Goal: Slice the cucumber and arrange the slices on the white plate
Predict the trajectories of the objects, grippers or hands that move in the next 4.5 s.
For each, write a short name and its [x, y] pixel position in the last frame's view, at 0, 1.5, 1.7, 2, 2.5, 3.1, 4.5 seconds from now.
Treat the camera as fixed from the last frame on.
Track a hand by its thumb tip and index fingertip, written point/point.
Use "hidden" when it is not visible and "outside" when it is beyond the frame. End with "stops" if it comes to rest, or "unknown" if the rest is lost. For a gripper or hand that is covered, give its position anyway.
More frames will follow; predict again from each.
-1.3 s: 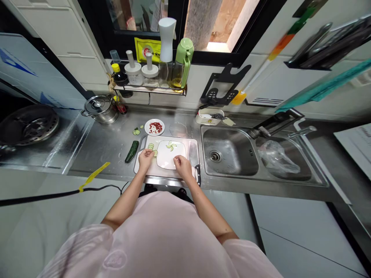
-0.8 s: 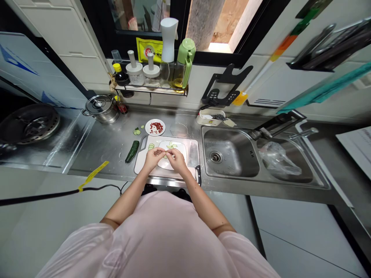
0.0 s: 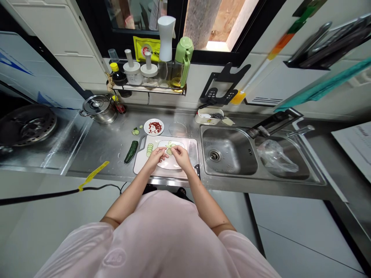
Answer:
thin cucumber slice: [169, 151] [176, 148] [178, 150] stops
left hand: [166, 149]/[167, 149] [176, 150]/[175, 144] [179, 152]/[178, 147] [179, 154]/[178, 149] unknown
right hand: [172, 148]/[171, 150] [177, 151]/[177, 152] [181, 153]/[181, 154] [181, 155]/[180, 156] stops

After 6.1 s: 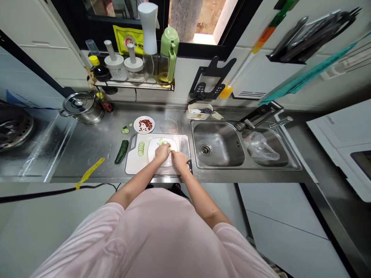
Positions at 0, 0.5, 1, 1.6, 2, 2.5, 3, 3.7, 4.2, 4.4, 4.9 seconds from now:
left hand: [170, 150]/[170, 147] [170, 149]/[170, 146] [169, 150]/[170, 147] [157, 159]/[158, 157] [141, 156]/[141, 153] [140, 155]/[138, 153] [140, 155]/[138, 154] [140, 155]/[138, 154] [141, 154]/[138, 153] stops
right hand: [173, 154]/[172, 153] [173, 153]/[172, 151] [174, 152]/[174, 150] [178, 160]/[177, 159] stops

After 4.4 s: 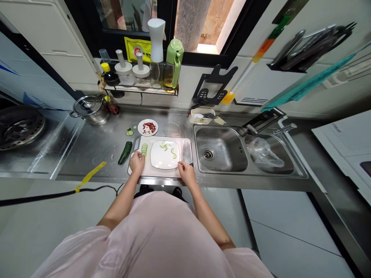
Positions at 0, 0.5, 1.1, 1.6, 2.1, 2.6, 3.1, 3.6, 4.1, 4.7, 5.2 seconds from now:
thin cucumber slice: [142, 155] [143, 154] [148, 151] [162, 148] [161, 147] [163, 146] [164, 149] [161, 146] [160, 146] [160, 146] [166, 148]
left hand: [143, 156]/[141, 155] [143, 156]/[142, 153] [150, 152]/[147, 152] [162, 150]/[160, 149] [164, 150]/[161, 144] [160, 144]/[167, 154] [160, 145]/[161, 147] [162, 147]/[156, 143] [161, 147]/[156, 143] [160, 146]/[156, 143] [165, 149]/[163, 145]
right hand: [180, 165]/[178, 164] [179, 164]/[177, 163] [178, 161]/[175, 160] [164, 148]/[162, 145] [164, 144]/[163, 146] [166, 141]/[165, 143] [166, 143]/[165, 145] [165, 144]/[165, 146] [164, 145]/[164, 147] [165, 145]/[165, 147] [170, 148]/[171, 149]

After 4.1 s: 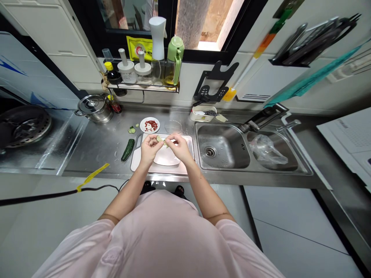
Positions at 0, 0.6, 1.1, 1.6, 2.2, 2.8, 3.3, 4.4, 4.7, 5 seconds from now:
thin cucumber slice: [162, 141] [162, 141] [169, 143] [171, 147] [175, 147] [175, 147] stops
left hand: [164, 142]/[158, 138] [163, 141]/[159, 138] [168, 145]/[165, 141] [171, 150]/[169, 149] [171, 152]/[172, 150] [173, 153]/[175, 151] stops
right hand: [167, 140]/[167, 142] [167, 140]/[168, 142] [173, 144]/[173, 145] [177, 148]/[177, 149] [179, 149]/[178, 149] [178, 148]/[178, 147] [179, 147]/[179, 147] [182, 150]/[180, 149] stops

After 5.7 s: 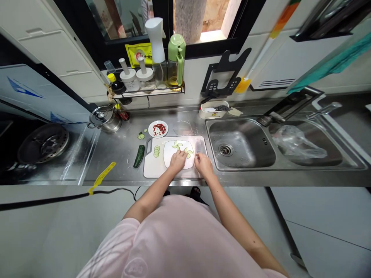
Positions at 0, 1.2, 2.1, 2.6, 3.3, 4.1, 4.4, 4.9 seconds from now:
thin cucumber slice: [157, 154] [157, 154] [157, 154] [155, 155] [157, 152] [171, 149] [172, 149] [174, 147]
left hand: [185, 158]/[188, 154] [183, 158]/[186, 154] [155, 158]/[152, 156] [155, 157]/[153, 156] [156, 153]/[154, 152] [171, 147]/[169, 145] [172, 148]/[170, 145] [167, 146]/[170, 153]
right hand: [196, 158]/[195, 155] [189, 153]/[186, 152] [188, 155]/[185, 154] [191, 157]/[188, 156] [191, 155]/[189, 155] [173, 146]/[172, 147] [173, 145]/[174, 148] [177, 143]/[176, 146]

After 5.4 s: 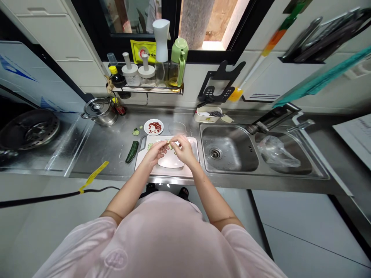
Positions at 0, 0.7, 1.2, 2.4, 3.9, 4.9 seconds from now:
thin cucumber slice: [169, 144] [169, 142] [171, 142] [170, 159] stops
left hand: [167, 141]/[169, 144] [170, 142]/[167, 139] [172, 142]/[168, 136] [167, 159]/[170, 158] stops
right hand: [172, 142]/[170, 144] [172, 142]/[172, 145] [173, 143]/[173, 146] [172, 161]/[172, 162] stops

